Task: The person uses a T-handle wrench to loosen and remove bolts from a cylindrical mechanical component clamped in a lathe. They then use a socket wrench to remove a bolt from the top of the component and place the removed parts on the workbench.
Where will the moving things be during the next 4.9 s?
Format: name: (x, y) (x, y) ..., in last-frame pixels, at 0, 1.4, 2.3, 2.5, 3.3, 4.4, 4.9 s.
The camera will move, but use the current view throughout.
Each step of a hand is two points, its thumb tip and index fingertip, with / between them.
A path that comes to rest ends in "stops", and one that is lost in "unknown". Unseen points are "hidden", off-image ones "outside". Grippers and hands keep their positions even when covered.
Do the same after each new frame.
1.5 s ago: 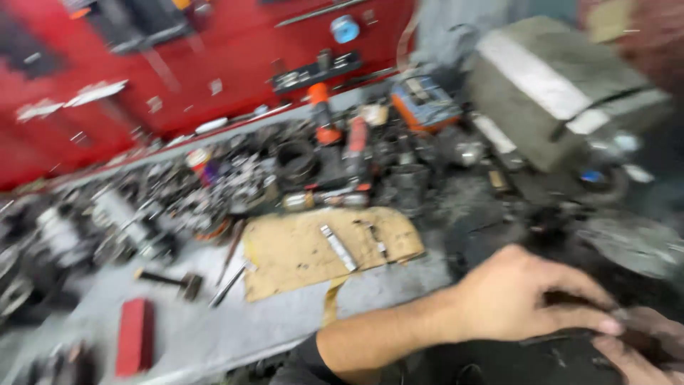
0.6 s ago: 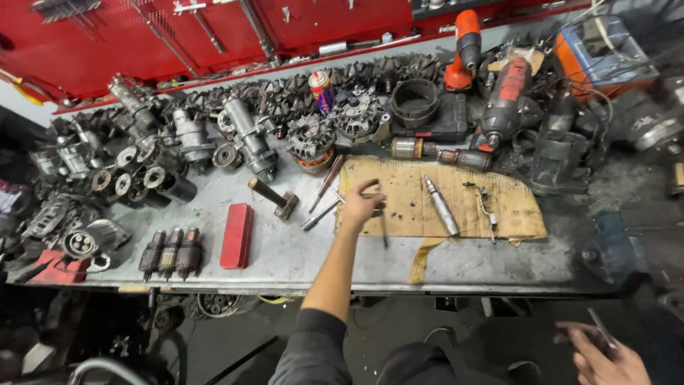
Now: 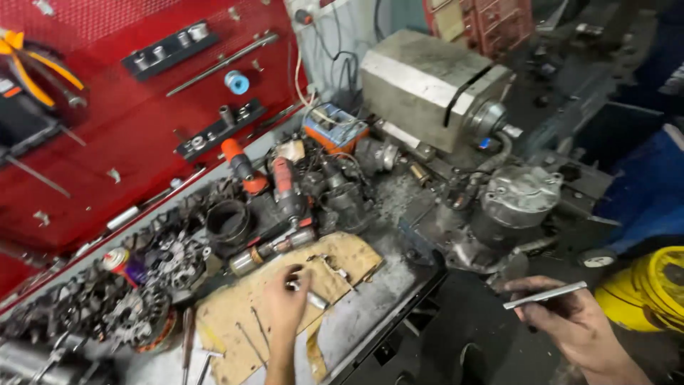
steel T-handle wrench: (545, 295) (493, 275) (503, 284) (514, 253) (501, 295) (614, 250) (582, 191)
left hand: (308, 274)/(301, 268) (411, 306)/(409, 296) (512, 180)/(495, 166) (539, 168)/(522, 157) (523, 153)/(526, 151) (554, 254)/(500, 205) (578, 217)/(516, 181)
right hand: (531, 311)/(519, 288) (522, 294)/(542, 308) (556, 314)/(530, 295) (547, 281)/(565, 314) (537, 314)/(548, 321) (653, 253)/(661, 247) (620, 181)/(604, 172)

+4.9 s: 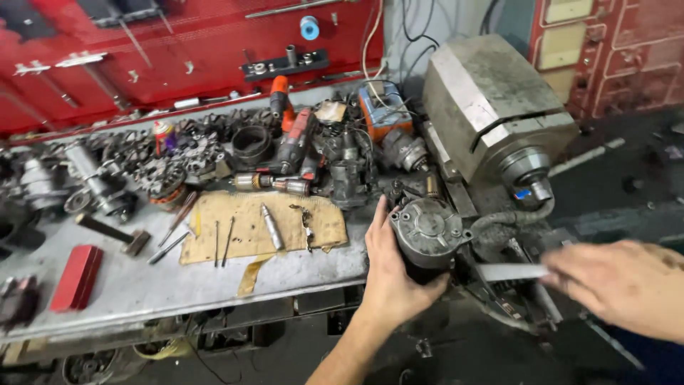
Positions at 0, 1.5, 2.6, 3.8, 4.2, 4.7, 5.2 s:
steel T-handle wrench: (515, 272) (525, 264) (525, 268) (516, 260) (520, 271) (513, 258) (510, 256)
left hand: (444, 274)/(399, 207) (451, 271)/(406, 200) (450, 277)/(409, 203) (460, 285)/(416, 204) (460, 252)/(409, 198) stops
right hand: (556, 283)/(551, 267) (570, 275)/(558, 258) (557, 269)/(547, 246) (553, 267)/(544, 260) (552, 269)/(543, 247) (545, 253)/(541, 244) (559, 257)/(538, 248)

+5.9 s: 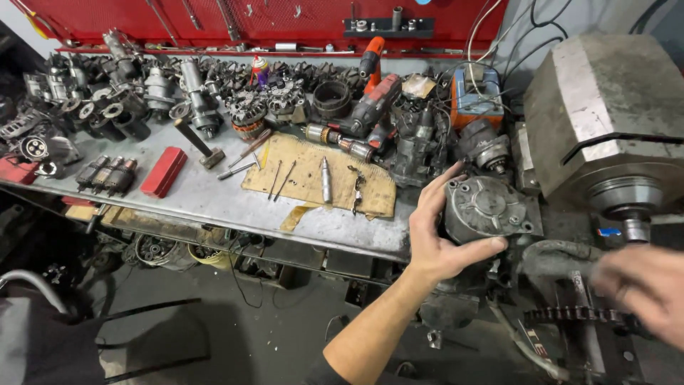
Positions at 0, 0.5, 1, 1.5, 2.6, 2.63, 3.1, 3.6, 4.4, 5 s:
steel T-handle wrench: (566, 269) (561, 297) (577, 281) (552, 277) (573, 312) (573, 311) (554, 300) (503, 222) (490, 248) (501, 258)
left hand: (502, 247)/(470, 181) (502, 248)/(471, 178) (502, 251)/(476, 186) (519, 263)/(499, 171) (512, 224)/(516, 216) (513, 223)/(516, 215) (505, 217)/(510, 211) (505, 208)/(500, 200) (491, 208)/(495, 205) (504, 210)/(488, 213)
right hand: (609, 287)/(596, 270) (616, 313)/(595, 299) (602, 298)/(603, 288) (595, 300)/(595, 276) (600, 325)/(597, 320) (599, 327)/(597, 322) (585, 321)/(580, 327) (507, 235)/(511, 243) (492, 252)/(483, 254) (513, 279)/(505, 285)

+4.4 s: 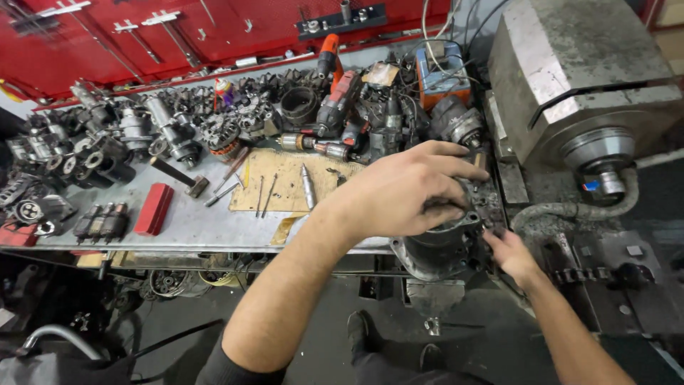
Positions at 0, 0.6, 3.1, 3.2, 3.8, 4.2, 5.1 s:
steel T-handle wrench: (484, 229) (496, 239) hidden hidden hidden hidden hidden
silver cylindrical socket driver: (308, 188) (308, 188) (303, 194) (301, 197) (280, 289) (368, 196) (489, 167)
left hand: (449, 214)/(454, 209) (460, 215)/(447, 219) (320, 208)/(309, 210) (313, 205)/(310, 216) (275, 307)/(292, 301) (323, 195)/(360, 198) (468, 163)/(490, 126)
right hand: (487, 234)/(479, 236) (511, 259)/(504, 266) unknown

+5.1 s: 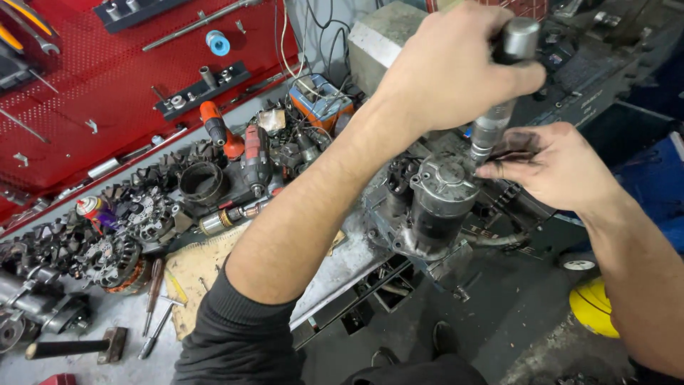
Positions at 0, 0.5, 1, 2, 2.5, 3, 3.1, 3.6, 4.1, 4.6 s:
silver cylindrical socket driver: (502, 91) (508, 90) (519, 69) (507, 79) (508, 85) (507, 96) (495, 110) (477, 114) (489, 121) (492, 111)
left hand: (528, 75)/(512, 53) (544, 69)/(525, 39) (585, 115)/(546, 49) (499, 160)/(504, 114) (518, 163)/(487, 119) (511, 171)/(489, 118) (505, 177)/(496, 117) (479, 185)/(483, 141) (508, 182)/(484, 145) (482, 197)/(474, 162)
right hand: (488, 173)/(479, 150) (492, 172)/(487, 149) (513, 24)/(521, 8) (504, 78)/(482, 27) (476, 70)/(491, 10) (490, 61)/(511, 54) (504, 75)/(504, 69) (512, 128)/(467, 73) (468, 89)/(498, 86) (503, 132)/(472, 72)

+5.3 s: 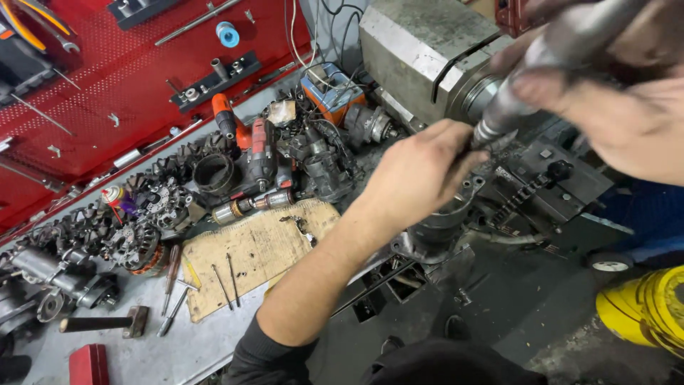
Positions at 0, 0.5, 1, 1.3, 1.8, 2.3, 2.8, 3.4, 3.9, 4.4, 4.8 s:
silver cylindrical socket driver: (540, 70) (367, 262) (283, 250) (272, 239) (257, 251) (256, 235) (260, 231) (261, 223) (293, 249) stops
round metal motor end cap: (449, 203) (449, 203) (449, 203) (449, 203) (449, 203) (449, 203) (449, 203) (449, 203) (449, 203) (458, 187) (457, 182)
small dark bolt: (466, 152) (265, 240) (227, 270) (250, 298) (237, 281) hidden hidden hidden hidden hidden hidden
left hand: (476, 157)/(464, 146) (286, 245)/(286, 232) (229, 271)/(227, 268) (251, 299)/(251, 298) (245, 273)/(241, 272) (269, 338)/(267, 337) outside/(272, 383) outside/(279, 384) (303, 306)/(300, 302) (448, 246)/(414, 177) (438, 239)/(425, 179)
right hand: (523, 87)/(529, 27) (391, 289)/(381, 264) (284, 266)/(296, 255) (284, 253)/(286, 236) (257, 264)/(255, 259) (242, 238)/(241, 233) (243, 236)/(241, 229) (239, 235)/(242, 216) (367, 288)/(363, 287) (436, 225)/(494, 159) (442, 215)/(494, 147)

